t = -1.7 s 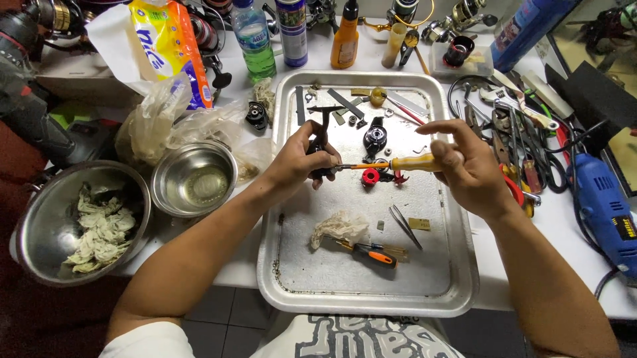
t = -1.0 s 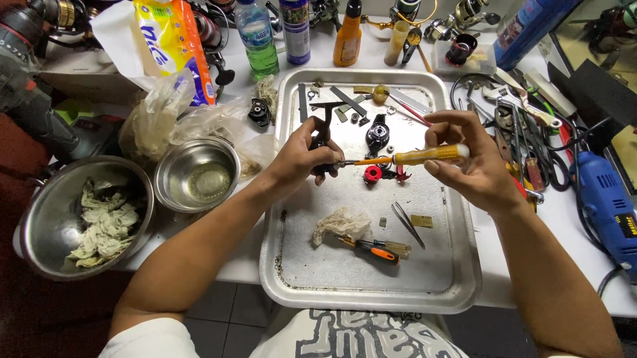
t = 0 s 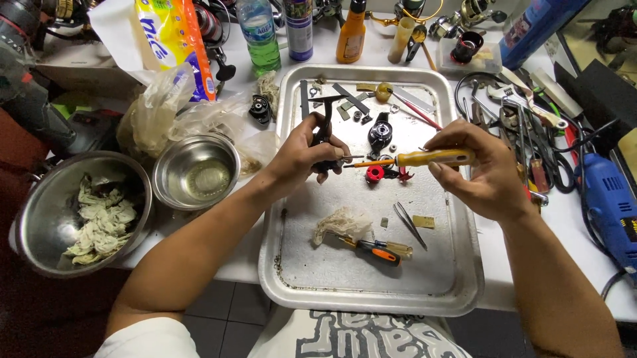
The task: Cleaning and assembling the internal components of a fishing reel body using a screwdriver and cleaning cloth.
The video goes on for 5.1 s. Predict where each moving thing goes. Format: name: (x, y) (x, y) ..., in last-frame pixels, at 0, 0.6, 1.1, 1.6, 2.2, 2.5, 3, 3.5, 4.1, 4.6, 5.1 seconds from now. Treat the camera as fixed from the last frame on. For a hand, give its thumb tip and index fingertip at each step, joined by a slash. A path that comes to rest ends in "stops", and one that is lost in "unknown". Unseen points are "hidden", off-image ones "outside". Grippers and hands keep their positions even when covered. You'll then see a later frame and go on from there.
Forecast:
right hand: (432, 168)/(428, 148) (432, 167)/(432, 148) (433, 162)/(430, 150) (433, 179)/(427, 160) (430, 154)/(427, 162) (430, 152)/(426, 156) (455, 143)/(439, 135) (452, 149)/(439, 137) (449, 172)/(459, 137) (464, 130)/(438, 151) (452, 133)/(436, 158)

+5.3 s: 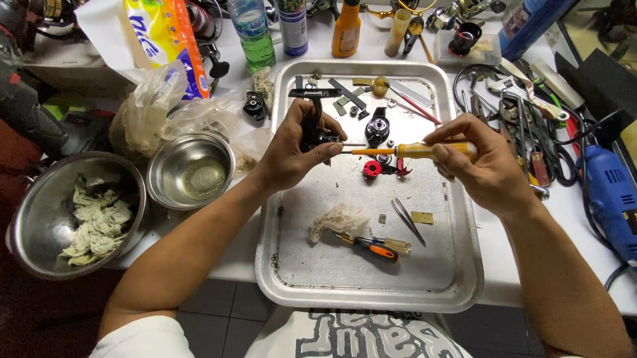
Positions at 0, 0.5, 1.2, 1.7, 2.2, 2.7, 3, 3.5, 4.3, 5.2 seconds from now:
yellow-handled screwdriver: (412, 150) (414, 152) (415, 153) (415, 154) (414, 155) (416, 154) (416, 153) (417, 151) (415, 150) (456, 122)
right hand: (437, 153)/(429, 145) (440, 151)/(437, 124) (445, 156)/(443, 125) (439, 163)/(444, 116) (462, 136)/(436, 123) (451, 137)/(433, 128) (450, 140)/(436, 119) (452, 132)/(433, 128) (444, 141)/(439, 118) (467, 141)/(461, 114)

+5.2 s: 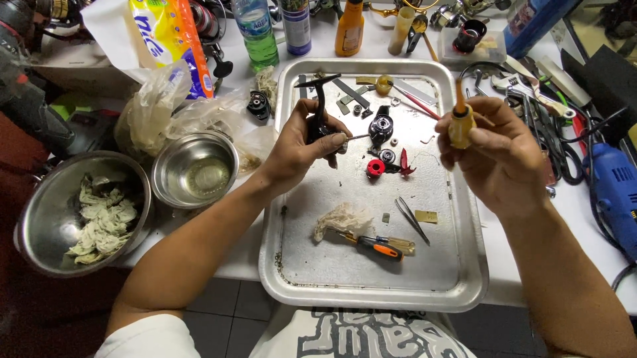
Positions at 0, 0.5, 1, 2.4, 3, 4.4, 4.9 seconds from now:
black fishing reel body: (320, 122) (342, 150) (346, 155) (364, 181) (363, 179) (363, 175) (347, 159)
yellow-handled screwdriver: (461, 119) (417, 166) (416, 170) (409, 208) (407, 207) (410, 186) (420, 166)
left hand: (342, 139)/(324, 118) (365, 163)/(347, 143) (371, 167)/(353, 142) (373, 207)/(371, 178) (376, 205)/(373, 175) (371, 204)/(376, 174) (359, 187)/(361, 155)
right hand: (472, 138)/(466, 111) (378, 172)/(376, 168) (375, 174)/(375, 169) (386, 204)/(387, 201) (387, 201)/(387, 196) (385, 202)/(382, 185) (419, 186)/(412, 156)

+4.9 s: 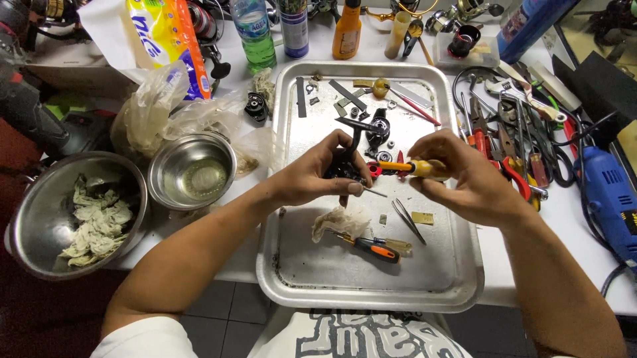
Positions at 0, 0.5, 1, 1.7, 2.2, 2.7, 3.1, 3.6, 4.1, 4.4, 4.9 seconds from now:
black fishing reel body: (346, 161) (325, 137) (329, 141) (332, 146) (334, 147) (338, 150) (336, 149) stops
yellow-handled screwdriver: (418, 168) (432, 155) (429, 157) (422, 166) (421, 168) (423, 168) (421, 168) (419, 165) (420, 165) (418, 166) (417, 169)
left hand: (358, 188)/(360, 157) (345, 161)/(332, 131) (347, 165)/(337, 136) (350, 169)/(340, 140) (353, 170)/(344, 140) (354, 173)/(345, 145) (353, 170)/(346, 143) (352, 167)/(344, 140) stops
right hand: (417, 188)/(410, 159) (440, 169)/(438, 146) (435, 172)/(434, 146) (436, 169)/(428, 164) (423, 172)/(417, 166) (420, 188)/(432, 161) (417, 190)/(430, 158) (421, 176)/(424, 158) (421, 175)/(424, 163) (414, 183)/(417, 157) (417, 180)/(419, 162)

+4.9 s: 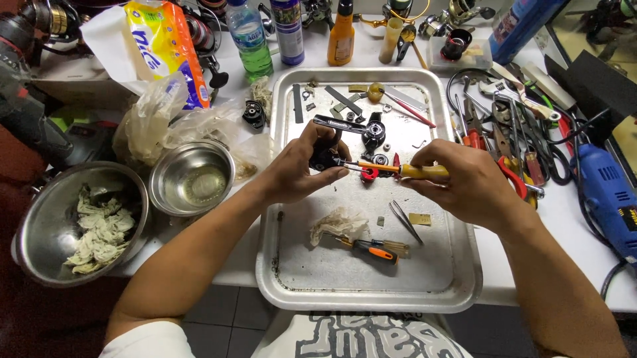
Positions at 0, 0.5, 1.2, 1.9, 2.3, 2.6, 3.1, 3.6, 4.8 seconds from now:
black fishing reel body: (326, 152) (326, 154) (328, 157) (333, 164) (327, 157) (333, 166) (328, 157) (339, 171) (336, 168)
yellow-handled screwdriver: (410, 171) (410, 173) (403, 186) (401, 192) (399, 180) (399, 192) (397, 178) (400, 199) (398, 190)
left hand: (345, 170)/(334, 145) (345, 174)/(335, 147) (347, 178)/(338, 153) (348, 183)/(341, 158) (344, 177)/(338, 150) (348, 183)/(344, 157) (346, 177)/(339, 150) (346, 188)/(344, 165) (347, 183)/(342, 157)
right hand: (410, 181)/(412, 164) (404, 183)/(405, 169) (400, 184)/(393, 196) (396, 192)/(391, 197) (392, 186)/(397, 179) (394, 192)/(393, 199) (391, 180)/(383, 170) (392, 196)/(379, 204) (389, 192)/(385, 189)

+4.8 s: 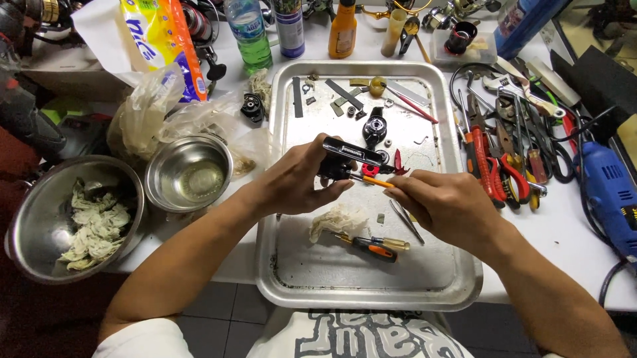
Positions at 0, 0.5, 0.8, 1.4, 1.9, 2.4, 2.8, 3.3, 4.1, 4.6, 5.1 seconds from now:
black fishing reel body: (338, 164) (346, 180) (342, 173) (336, 163) (336, 159) (329, 161) (324, 168) (327, 176) (346, 174) (349, 173) (349, 183)
yellow-handled screwdriver: (401, 188) (410, 207) (416, 204) (418, 185) (414, 172) (414, 166) (411, 166) (413, 181) (411, 179) (413, 182) (407, 197)
left hand: (349, 180)/(345, 153) (352, 193)/(354, 168) (352, 188)/(349, 163) (352, 185)/(344, 154) (355, 183)/(342, 147) (331, 178)/(334, 147) (320, 178)/(333, 151) (324, 185)/(339, 160) (364, 195)/(351, 174) (363, 195)/(358, 169) (359, 208)/(362, 171)
right hand: (393, 190)/(388, 186) (393, 194)/(406, 225) (406, 202)/(401, 219) (405, 189)/(397, 193) (406, 170)/(397, 180) (409, 164)/(399, 174) (405, 168)/(395, 176) (390, 197)/(386, 184) (379, 198)/(377, 176) (379, 198)/(383, 176) (374, 210)/(376, 188)

